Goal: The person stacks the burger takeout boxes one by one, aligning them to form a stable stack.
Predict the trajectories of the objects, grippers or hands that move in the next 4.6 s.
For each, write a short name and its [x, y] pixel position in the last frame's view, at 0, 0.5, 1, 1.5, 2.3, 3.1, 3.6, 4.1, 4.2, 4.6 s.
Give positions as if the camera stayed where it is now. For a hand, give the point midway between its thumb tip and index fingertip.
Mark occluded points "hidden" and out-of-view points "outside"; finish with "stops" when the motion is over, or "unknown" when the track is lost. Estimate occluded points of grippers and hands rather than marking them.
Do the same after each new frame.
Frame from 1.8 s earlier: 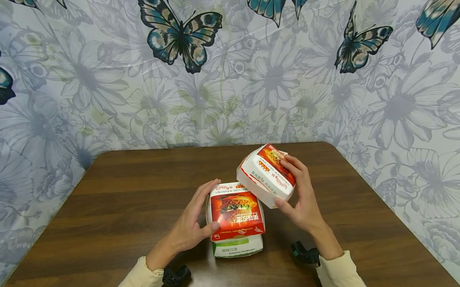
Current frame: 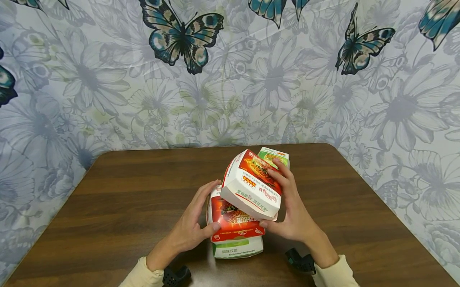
red and white burger box: [252, 185] [249, 187] [245, 191] [241, 196] stops
left hand: [220, 203] [220, 204] [219, 203] [217, 203] [207, 199] [220, 185] [230, 187] [232, 189] stops
right hand: [265, 196] [263, 199] [263, 200] [262, 201] [265, 201] [275, 194] [279, 182] [279, 171] [278, 169] [278, 164]

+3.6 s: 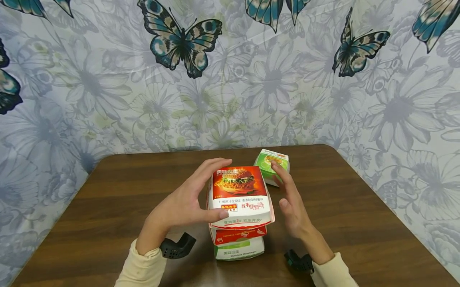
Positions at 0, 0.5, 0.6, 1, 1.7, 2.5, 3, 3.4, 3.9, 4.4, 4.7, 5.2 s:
right hand: [277, 181] [278, 172] [277, 170] [277, 165] [284, 167] [284, 165] stops

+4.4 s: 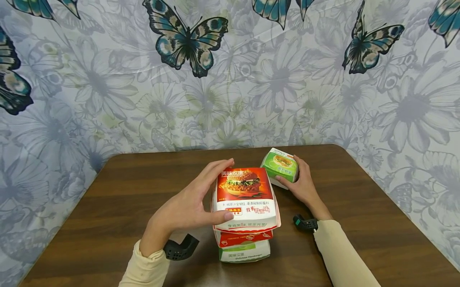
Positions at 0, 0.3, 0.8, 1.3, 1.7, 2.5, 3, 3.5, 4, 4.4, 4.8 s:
green and white burger box: [280, 167] [281, 167] [281, 165] [279, 164] [280, 162] [280, 158] [279, 156] [281, 153] [281, 152] stops
right hand: [287, 167] [288, 167] [288, 165] [288, 163] [288, 162] [288, 158] [288, 156] [290, 154] [290, 152] stops

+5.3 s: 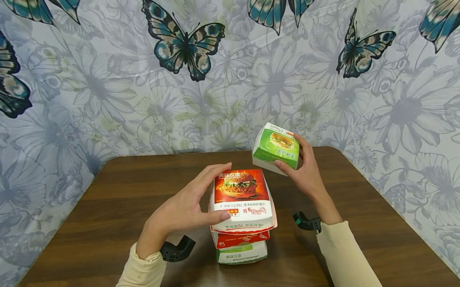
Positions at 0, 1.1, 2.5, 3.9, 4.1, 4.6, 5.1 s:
green and white burger box: [276, 148] [277, 143] [277, 140] [270, 148] [267, 151] [262, 158] [255, 164]
left hand: [231, 190] [230, 190] [230, 190] [228, 185] [226, 184] [222, 179] [218, 176]
right hand: [287, 148] [288, 143] [289, 142] [282, 151] [280, 153] [275, 162] [267, 169]

